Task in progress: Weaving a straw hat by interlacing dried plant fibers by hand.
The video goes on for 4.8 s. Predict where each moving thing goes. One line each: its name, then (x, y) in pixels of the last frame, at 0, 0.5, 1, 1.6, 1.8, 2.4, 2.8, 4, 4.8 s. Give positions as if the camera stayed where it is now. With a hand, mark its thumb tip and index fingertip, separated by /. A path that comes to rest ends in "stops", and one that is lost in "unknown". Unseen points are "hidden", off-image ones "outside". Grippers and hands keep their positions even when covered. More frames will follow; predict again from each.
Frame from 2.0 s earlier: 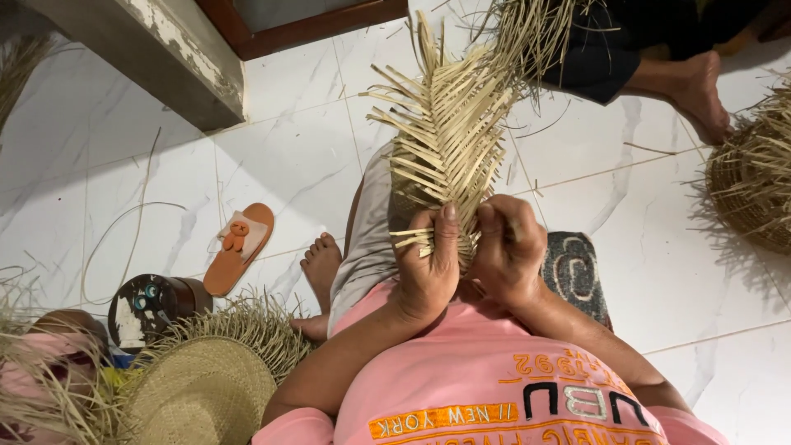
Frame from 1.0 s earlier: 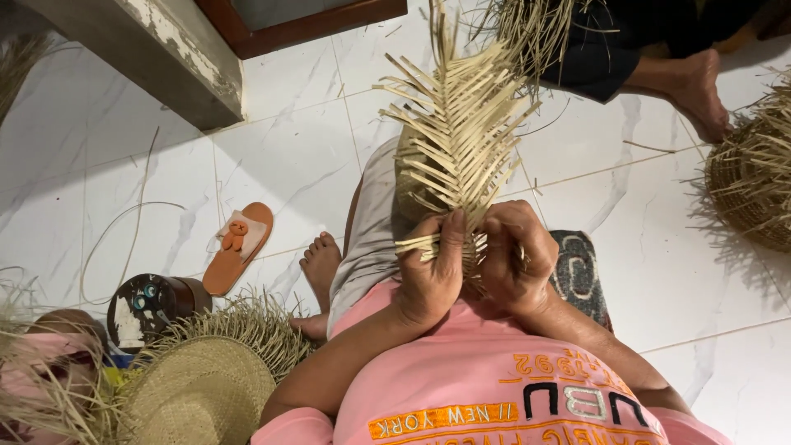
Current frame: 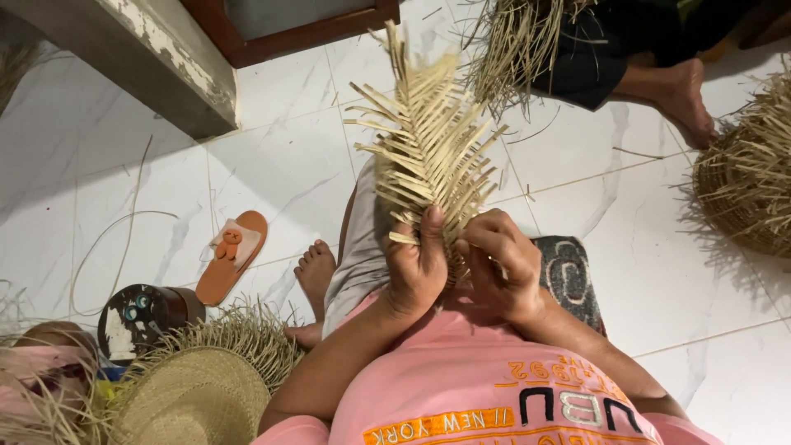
partly woven straw hat: (430, 155) (435, 159) (431, 154) (438, 154) (436, 155) (434, 160) (443, 155) (450, 152) (456, 157)
left hand: (436, 212)/(440, 197) (448, 224)/(449, 224) (435, 219)/(441, 211) (448, 223)/(454, 214) (457, 221)/(462, 217) (444, 221)/(450, 223) (450, 228)/(456, 220) (449, 206)/(455, 207) (478, 219)/(478, 203)
right hand: (461, 242)/(459, 236) (484, 225)/(477, 226) (472, 238)/(458, 239) (468, 246)/(463, 240) (482, 235)/(477, 232) (478, 231)/(473, 226) (470, 236)/(471, 231) (478, 234)/(474, 230) (485, 237)/(483, 235)

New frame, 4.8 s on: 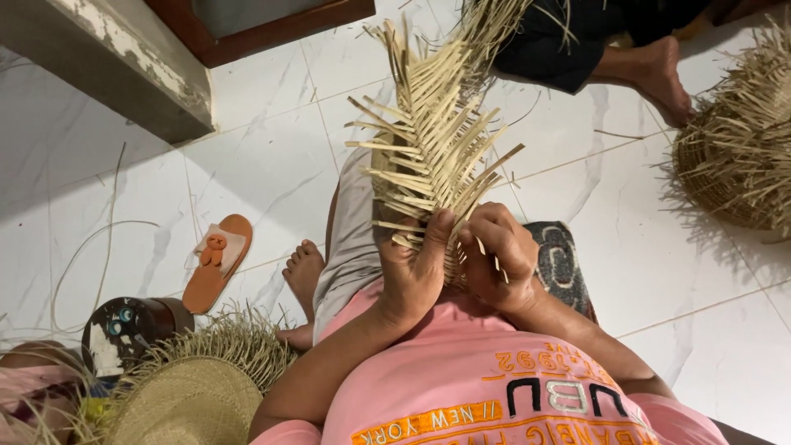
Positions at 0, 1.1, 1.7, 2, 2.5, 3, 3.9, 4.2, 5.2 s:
partly woven straw hat: (428, 151) (432, 149) (429, 153) (426, 148) (434, 150) (430, 153) (446, 150) (439, 151) (429, 156)
left hand: (453, 212)/(453, 197) (449, 219)/(443, 201) (449, 224)/(458, 230) (439, 218)/(447, 220) (458, 229)/(457, 218) (452, 223)/(448, 206) (432, 202)/(443, 224) (429, 207)/(438, 216) (457, 221)/(456, 213)
right hand: (462, 230)/(460, 228) (467, 227)/(464, 223) (490, 204)/(482, 209) (474, 217)/(470, 211) (477, 219)/(472, 222) (485, 205)/(476, 204) (444, 240)/(448, 232) (455, 231)/(451, 225) (470, 209)/(467, 218)

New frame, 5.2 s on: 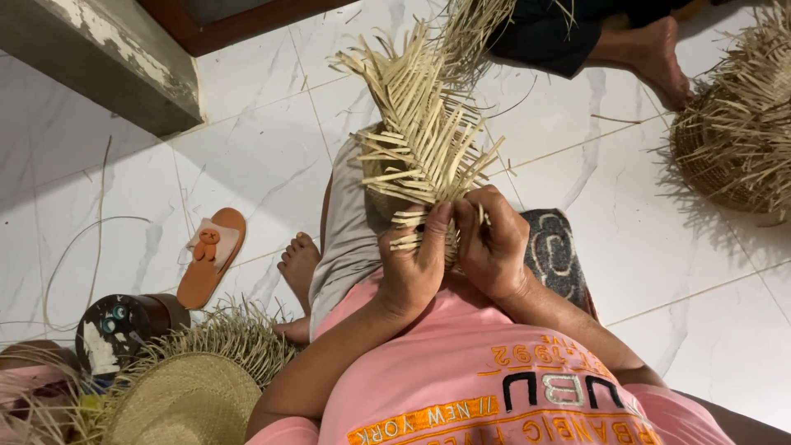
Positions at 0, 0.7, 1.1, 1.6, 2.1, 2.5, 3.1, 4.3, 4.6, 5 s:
partly woven straw hat: (420, 148) (423, 145) (437, 148) (446, 149) (446, 148) (431, 142) (419, 138) (452, 153) (448, 153) (443, 164)
left hand: (450, 214)/(449, 206) (430, 192)/(440, 212) (484, 244)/(458, 200) (504, 273)/(493, 202) (497, 262)/(450, 184) (457, 214)/(438, 190) (442, 218)/(438, 209) (471, 261)/(474, 219) (461, 263)/(468, 226) (436, 299)/(427, 269)
right hand: (464, 203)/(461, 212) (445, 223)/(449, 218) (497, 170)/(491, 173) (497, 165)/(490, 171) (498, 168)/(490, 177) (486, 182)/(480, 189) (448, 222)/(449, 217) (486, 223)/(483, 220) (482, 228)/(477, 227) (467, 260)/(463, 254)

